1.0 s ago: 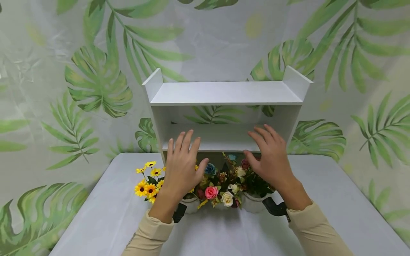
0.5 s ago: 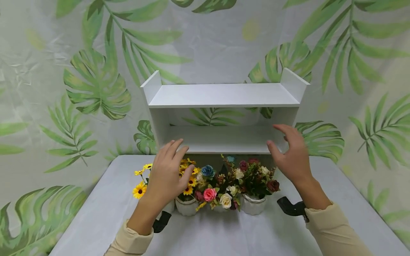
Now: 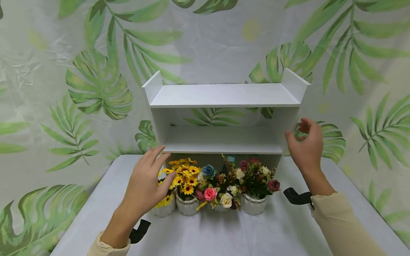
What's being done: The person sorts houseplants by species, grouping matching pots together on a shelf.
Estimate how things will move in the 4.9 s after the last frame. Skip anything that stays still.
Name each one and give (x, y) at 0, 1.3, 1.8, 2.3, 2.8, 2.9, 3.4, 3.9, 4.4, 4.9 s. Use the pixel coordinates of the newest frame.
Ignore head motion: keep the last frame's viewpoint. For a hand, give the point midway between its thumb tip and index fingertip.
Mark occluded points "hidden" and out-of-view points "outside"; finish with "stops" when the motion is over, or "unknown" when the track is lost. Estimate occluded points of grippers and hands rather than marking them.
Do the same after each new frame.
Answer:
yellow sunflowers in white pot: (161, 195) (161, 195) (161, 195) (161, 195) (159, 189) (158, 189) (158, 188) (150, 175) (148, 156) (153, 127)
left hand: (176, 164) (173, 207) (175, 224) (157, 203) (169, 194) (169, 194) (167, 191) (159, 180) (154, 161) (162, 133)
right hand: (296, 125) (288, 127) (288, 129) stops

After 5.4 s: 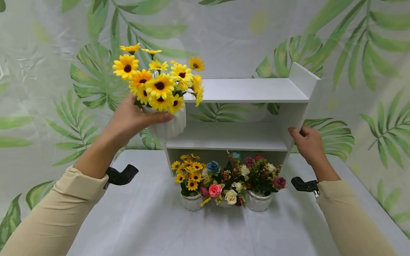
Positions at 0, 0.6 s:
yellow sunflowers in white pot: (163, 96) (170, 57)
left hand: (171, 104) (176, 68)

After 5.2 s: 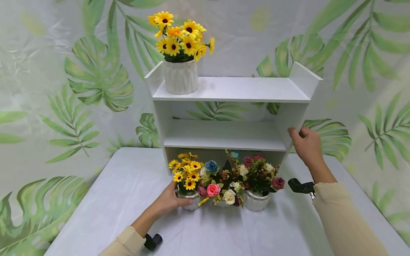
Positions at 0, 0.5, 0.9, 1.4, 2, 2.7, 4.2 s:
golden sunflowers in white pot with twine: (188, 181) (188, 181) (187, 181) (181, 177) (178, 167) (175, 140) (243, 50)
left hand: (192, 186) (194, 186) (193, 183) (186, 179) (184, 169) (181, 149) (249, 64)

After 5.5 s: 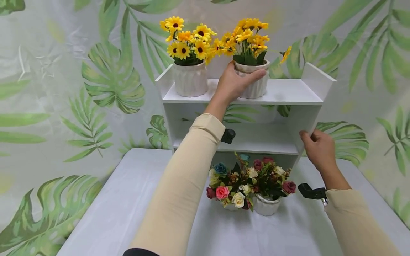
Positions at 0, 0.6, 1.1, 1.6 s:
left hand: (253, 66) (248, 68) (210, 164) (221, 208)

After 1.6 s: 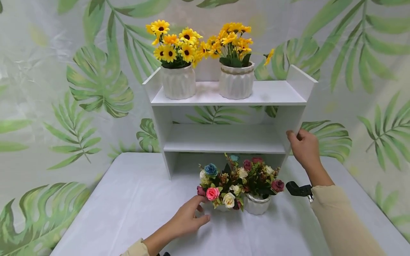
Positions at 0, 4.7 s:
pink, blue and cream roses in white pot: (220, 186) (182, 124)
left hand: (213, 208) (188, 120)

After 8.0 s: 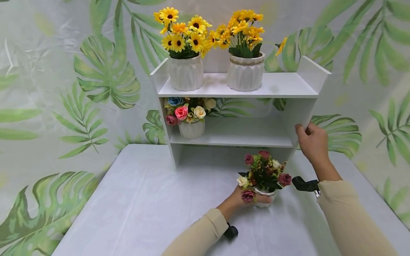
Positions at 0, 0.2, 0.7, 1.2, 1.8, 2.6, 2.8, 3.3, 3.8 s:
burgundy and cream roses in white pot: (264, 179) (264, 179) (259, 180) (237, 169) (231, 145) (242, 125) (242, 122) (242, 119) (249, 119)

